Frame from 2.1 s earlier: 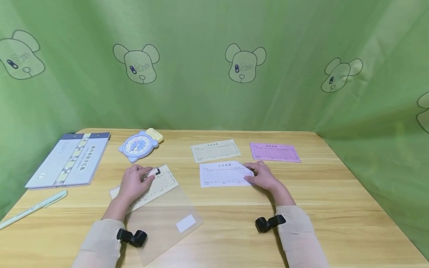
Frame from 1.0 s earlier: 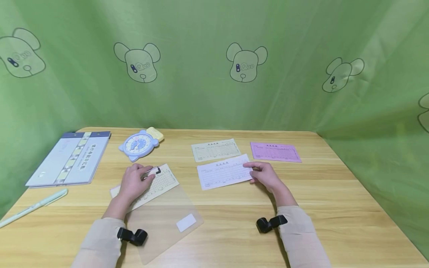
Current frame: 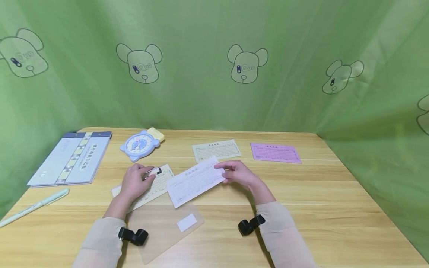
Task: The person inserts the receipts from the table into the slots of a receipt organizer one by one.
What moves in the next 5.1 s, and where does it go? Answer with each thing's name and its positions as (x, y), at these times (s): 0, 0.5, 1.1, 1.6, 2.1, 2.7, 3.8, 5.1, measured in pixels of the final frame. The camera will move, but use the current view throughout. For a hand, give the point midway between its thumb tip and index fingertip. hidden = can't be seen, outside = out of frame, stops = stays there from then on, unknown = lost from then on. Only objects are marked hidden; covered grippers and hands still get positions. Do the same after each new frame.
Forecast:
white receipt: (196, 182) (175, 190) (158, 197) (152, 194) (151, 193) (149, 190) (152, 188) (153, 186)
right hand: (230, 171) (210, 176) (193, 182) (186, 183) (185, 182) (183, 177) (186, 179) (267, 151)

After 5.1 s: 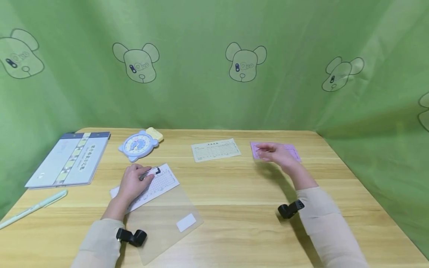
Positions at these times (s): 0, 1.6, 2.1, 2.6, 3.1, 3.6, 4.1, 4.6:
pink receipt: (275, 152) (275, 152) (274, 156) (274, 155) (277, 156) (276, 157) (261, 157) (224, 162)
right hand: (266, 150) (301, 150) (299, 154) (298, 154) (303, 157) (306, 159) (292, 158) (258, 158)

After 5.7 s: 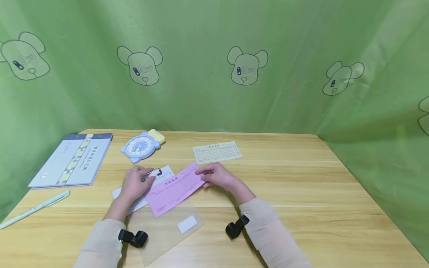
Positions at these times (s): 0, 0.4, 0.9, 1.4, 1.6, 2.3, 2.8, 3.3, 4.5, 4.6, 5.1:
pink receipt: (176, 190) (160, 197) (153, 196) (151, 194) (151, 194) (150, 189) stops
right hand: (210, 175) (196, 180) (187, 182) (186, 182) (186, 181) (184, 177) (184, 177) (185, 179) (234, 146) (237, 144) (243, 143)

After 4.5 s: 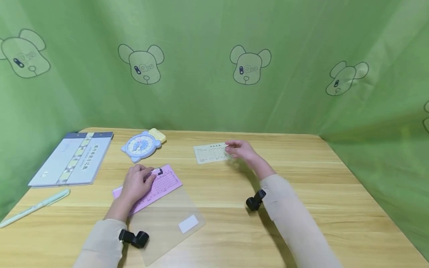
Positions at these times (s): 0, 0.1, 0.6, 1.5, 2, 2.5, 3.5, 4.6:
pale yellow-green receipt: (217, 153) (217, 153) (217, 153) (218, 152) (218, 152) (221, 152) (211, 154) (169, 194)
right hand: (236, 146) (239, 145) (244, 143) (241, 147) (241, 148) (247, 148) (241, 154) (203, 179)

